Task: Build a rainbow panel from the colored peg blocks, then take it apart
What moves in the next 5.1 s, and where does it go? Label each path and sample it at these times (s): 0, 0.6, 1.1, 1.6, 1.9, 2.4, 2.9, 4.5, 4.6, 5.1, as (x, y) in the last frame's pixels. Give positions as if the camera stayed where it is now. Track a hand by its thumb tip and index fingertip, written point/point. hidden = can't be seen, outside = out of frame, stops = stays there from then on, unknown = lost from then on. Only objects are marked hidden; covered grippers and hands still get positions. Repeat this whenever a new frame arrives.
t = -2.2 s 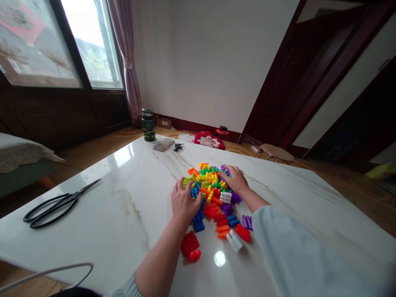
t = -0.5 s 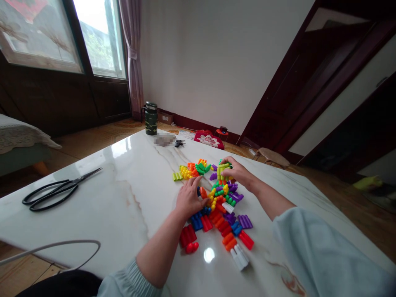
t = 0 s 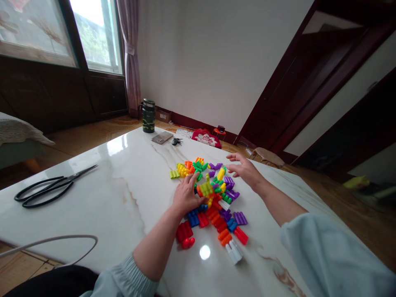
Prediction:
left hand: (205, 199)/(199, 174) (204, 196)/(203, 182) (206, 197)/(205, 181) (203, 194)/(204, 180) (197, 188)/(203, 181) (200, 185)/(202, 182) (190, 182)/(193, 174) (196, 174)/(200, 165) (198, 171)/(203, 163) (216, 156)/(217, 153)
right hand: (227, 166)/(226, 159) (218, 181)/(217, 181) (213, 163)/(218, 161) (212, 169)/(213, 168) (229, 186)/(227, 182) (233, 200)/(230, 190) (242, 212)/(240, 202) stops

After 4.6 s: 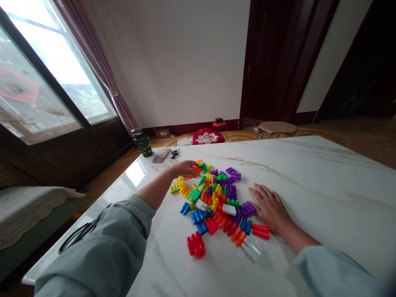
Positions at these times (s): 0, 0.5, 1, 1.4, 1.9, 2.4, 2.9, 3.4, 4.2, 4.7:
pile of colored peg blocks: (215, 201) (213, 202) (215, 202) (215, 202) (214, 202) (214, 202) (214, 202) (217, 200) (213, 200) (208, 196)
yellow peg block: hidden hidden hidden (203, 171) (198, 158) (181, 178) (190, 183) hidden hidden hidden
left hand: (195, 176)/(199, 167) (202, 157)/(205, 152) (200, 172)/(207, 167) (201, 176)/(203, 170) (203, 163)/(202, 156) (185, 180)/(179, 173) (197, 201)/(197, 189) (213, 209)/(220, 204) (192, 232)/(193, 216) (192, 227)/(198, 217)
right hand: (252, 200)/(250, 189) (252, 200)/(250, 190) (252, 201)/(250, 190) (252, 201)/(250, 189) (251, 200)/(250, 189) (252, 200)/(250, 189) (252, 200)/(250, 189) (252, 200)/(250, 189) (256, 203)/(250, 190) (263, 192)/(259, 187)

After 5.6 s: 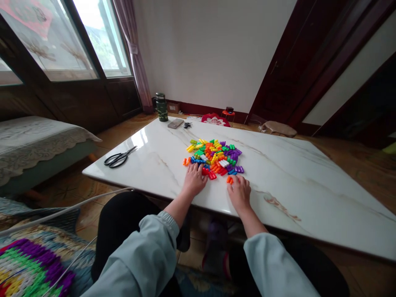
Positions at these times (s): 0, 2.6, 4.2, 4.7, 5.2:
left hand: (207, 175)/(204, 165) (207, 175)/(205, 165) (197, 188)/(197, 177) unknown
right hand: (231, 184)/(229, 177) (222, 187)/(217, 183) (214, 184)/(211, 182) stops

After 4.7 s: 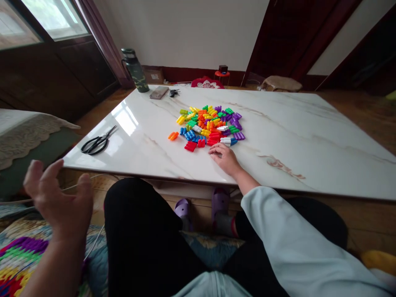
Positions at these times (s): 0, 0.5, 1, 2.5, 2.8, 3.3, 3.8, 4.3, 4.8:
white peg block: (226, 141) (226, 141) (226, 141) (206, 136) stops
right hand: (212, 156)/(209, 155) (213, 156)/(208, 157) (212, 158)/(206, 156) (216, 118)/(215, 113) (227, 116)/(229, 109) (220, 110)/(219, 110) (212, 106)/(211, 102) (211, 114)/(208, 114) (226, 123)/(230, 117)

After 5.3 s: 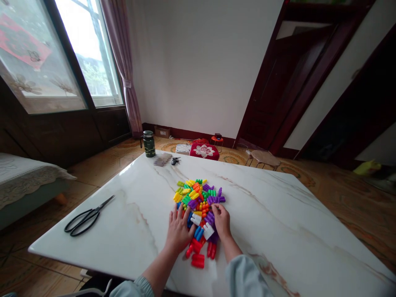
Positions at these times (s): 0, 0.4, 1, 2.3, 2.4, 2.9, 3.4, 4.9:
pile of colored peg blocks: (199, 211) (197, 212) (198, 203) stops
purple peg block: hidden hidden (227, 216) (228, 215) (227, 215) (230, 218) (228, 216) (226, 188)
right hand: (214, 205)/(212, 207) (213, 234)/(218, 219) (199, 227)/(204, 210) (228, 217)/(226, 211) (229, 217)/(228, 210) (228, 219)/(231, 212) (231, 219)/(229, 218) (230, 190)/(230, 188)

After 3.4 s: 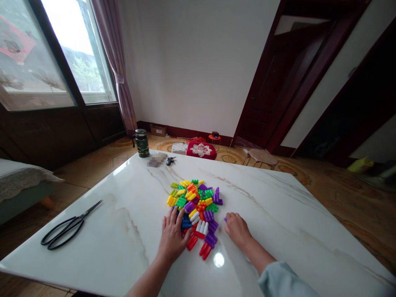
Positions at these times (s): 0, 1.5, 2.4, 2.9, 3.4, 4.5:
purple peg block: (226, 219) (224, 189) stops
right hand: (229, 222)/(226, 221) (228, 191)/(228, 188) (203, 198)/(201, 194) (191, 207)/(187, 203) (212, 204)/(214, 199) (223, 195)/(225, 195)

